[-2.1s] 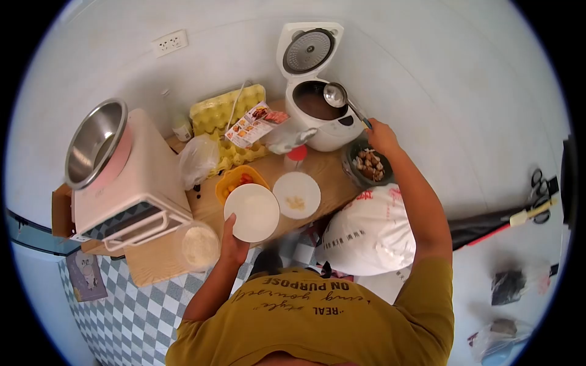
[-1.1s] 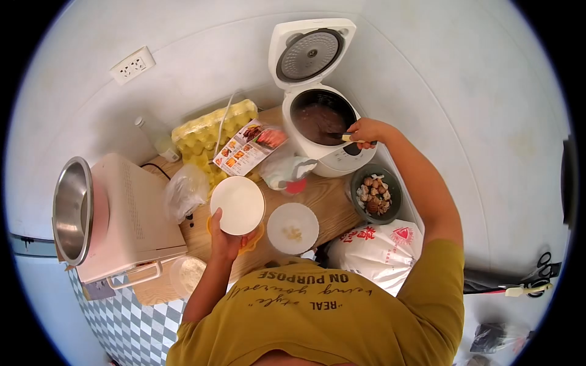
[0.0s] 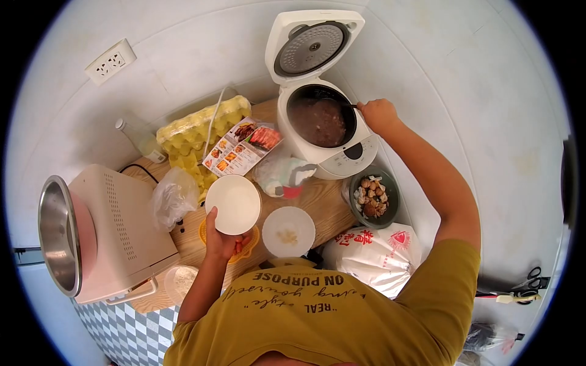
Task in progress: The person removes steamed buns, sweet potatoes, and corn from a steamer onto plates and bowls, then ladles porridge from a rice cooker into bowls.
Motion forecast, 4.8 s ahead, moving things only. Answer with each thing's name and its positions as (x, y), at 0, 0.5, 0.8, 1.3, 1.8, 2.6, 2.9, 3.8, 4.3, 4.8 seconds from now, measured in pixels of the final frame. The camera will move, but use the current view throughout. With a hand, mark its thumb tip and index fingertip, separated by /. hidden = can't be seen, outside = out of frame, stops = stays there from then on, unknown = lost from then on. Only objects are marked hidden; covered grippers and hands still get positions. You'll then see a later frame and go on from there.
metal ladle with yellow and blue handle: (346, 104) (344, 133) (342, 112) (349, 132) (342, 130) (338, 137) (351, 139) (375, 124) (351, 127) (344, 135)
white bowl: (233, 205) (232, 202) (235, 200) (243, 200) (245, 190) (270, 133) (278, 127) (319, 117) (289, 117) (280, 114)
left hand: (210, 206)/(239, 205) (209, 203)/(235, 201) (213, 200)/(237, 198) (219, 200)/(244, 198) (217, 192)/(235, 183) (252, 132)/(254, 138) (265, 125)/(260, 132) (296, 109)/(306, 113) (265, 111)/(278, 115) (259, 109)/(269, 113)
right hand: (369, 113)/(366, 110) (361, 135)/(357, 131) (372, 125)/(367, 118) (367, 138)/(359, 131) (355, 137)/(354, 137) (362, 152)/(358, 153) (378, 156)/(373, 158) (405, 175)/(407, 157) (367, 145)/(370, 143) (370, 151)/(364, 152)

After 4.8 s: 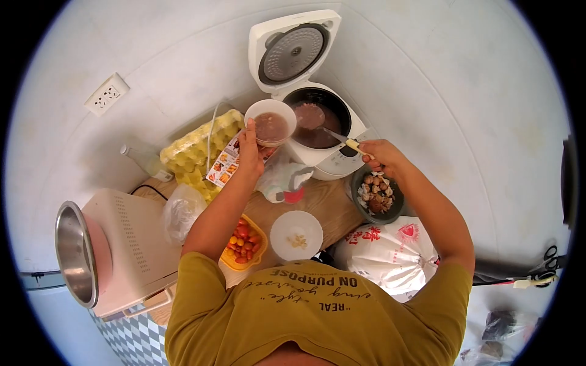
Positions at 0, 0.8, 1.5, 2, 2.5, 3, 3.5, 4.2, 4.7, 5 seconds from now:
metal ladle with yellow and blue handle: (335, 135) (358, 112) (335, 141) (351, 119) (350, 120) (333, 132) (318, 147) stops
white bowl: (270, 123) (307, 119) (276, 121) (284, 122) (296, 120) (268, 148) (280, 199) outside outside outside
left hand: (248, 121)/(261, 122) (284, 113)/(291, 117) (256, 118)/(268, 119) (265, 118)/(267, 125) (275, 115)/(284, 117) (245, 147)/(257, 143) (247, 198)/(262, 183) (394, 365)/(394, 361) outside outside
right hand: (362, 146)/(357, 148) (398, 155)/(398, 139) (351, 147)/(350, 150) (386, 142)/(379, 141) (390, 151)/(380, 148) (346, 142)/(348, 141) (321, 165)/(331, 153) outside outside outside

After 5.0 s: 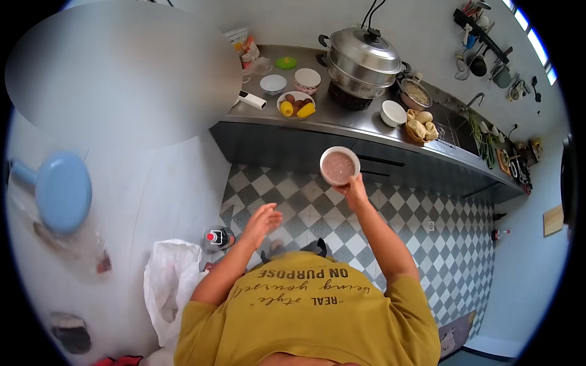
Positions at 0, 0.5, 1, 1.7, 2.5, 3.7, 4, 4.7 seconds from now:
white bowl: (340, 166) (341, 116) (335, 108) (335, 94) hidden hidden hidden hidden
white bowl with thin dark rim: (308, 79) (308, 79) (307, 78) (302, 66) (259, 330) outside outside hidden
left hand: (269, 210)/(275, 206) (291, 119)/(293, 122) (299, 83)/(291, 83) (292, 73)/(290, 75) (278, 343)/(262, 337) outside outside unknown
right hand: (348, 178)/(349, 168) (349, 121)/(350, 118) (345, 111)/(345, 107) (344, 107)/(339, 114) (269, 314)/(256, 313) outside outside outside

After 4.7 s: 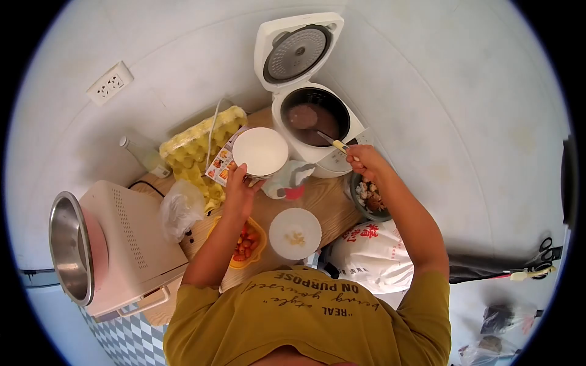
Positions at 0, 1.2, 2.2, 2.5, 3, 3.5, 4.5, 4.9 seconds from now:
metal ladle with yellow and blue handle: (326, 137) (364, 131) (347, 125) (357, 131) (364, 127) (323, 141) (354, 126) (347, 128)
white bowl with thin dark rim: (260, 152) (297, 128) (280, 126) (305, 120) (290, 122) (265, 122) (300, 119) (289, 129)
left hand: (244, 166)/(245, 160) (280, 136)/(283, 132) (268, 138)/(264, 134) (290, 126)/(290, 126) (273, 131)/(275, 128) (249, 133)/(251, 131) (286, 126)/(284, 124) (270, 137)/(274, 133)
right hand: (348, 151)/(349, 153) (389, 169)/(384, 162) (377, 144)/(374, 146) (393, 161)/(387, 155) (386, 161)/(387, 149) (338, 147)/(340, 149) (385, 169)/(386, 152) (363, 150)/(365, 144)

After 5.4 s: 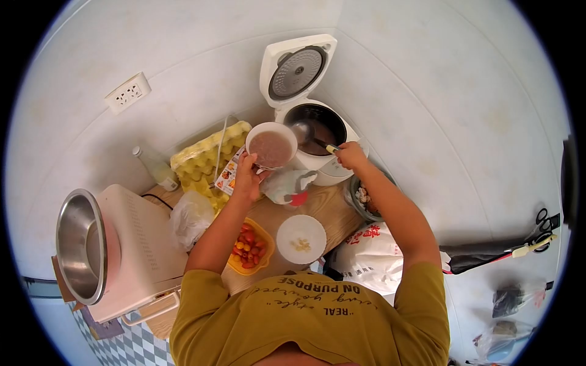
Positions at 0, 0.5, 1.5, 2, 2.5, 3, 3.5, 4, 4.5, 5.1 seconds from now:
metal ladle with yellow and blue handle: (320, 143) (342, 131) (320, 146) (368, 194) hidden hidden hidden hidden hidden hidden
white bowl with thin dark rim: (271, 145) (290, 139) (270, 166) (342, 231) outside outside outside outside outside hidden
left hand: (255, 155)/(256, 150) (275, 147)/(276, 144) (255, 180)/(252, 170) (324, 248)/(325, 219) outside/(398, 365) outside outside outside outside outside
right hand: (337, 152)/(337, 151) (378, 159)/(372, 154) (314, 157)/(317, 149) (363, 220)/(358, 210) outside outside outside outside unknown

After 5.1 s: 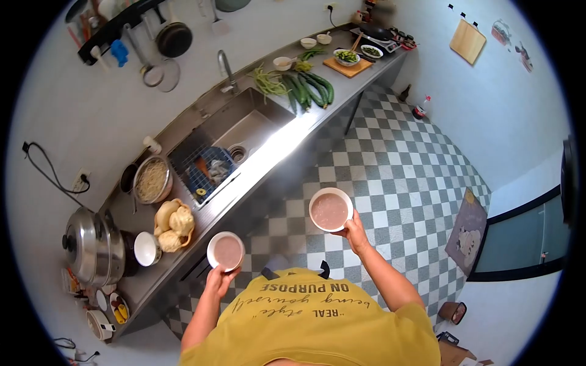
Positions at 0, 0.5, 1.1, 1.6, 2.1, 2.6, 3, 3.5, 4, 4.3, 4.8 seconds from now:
white bowl: (226, 251) (320, 123) (337, 70) (328, 67) (326, 67) (326, 67) (326, 67) hidden hidden hidden hidden
white bowl with thin dark rim: (331, 210) (378, 124) (367, 84) (352, 80) (349, 76) (349, 76) (349, 76) hidden hidden hidden hidden
left hand: (226, 267)/(229, 259) (314, 133)/(318, 133) (338, 75)/(338, 76) (335, 71)/(332, 72) (338, 79)/(332, 78) (328, 184)/(331, 193) (278, 276)/(285, 277) (227, 358)/(221, 360) outside outside outside
right hand: (346, 222)/(345, 207) (388, 133)/(387, 127) (376, 86)/(373, 84) (362, 79)/(358, 77) (361, 74)/(357, 76) (335, 157)/(340, 151) (282, 223)/(283, 217) (185, 302)/(187, 301) (137, 321)/(137, 321) (103, 307)/(102, 305) (98, 285)/(93, 281)

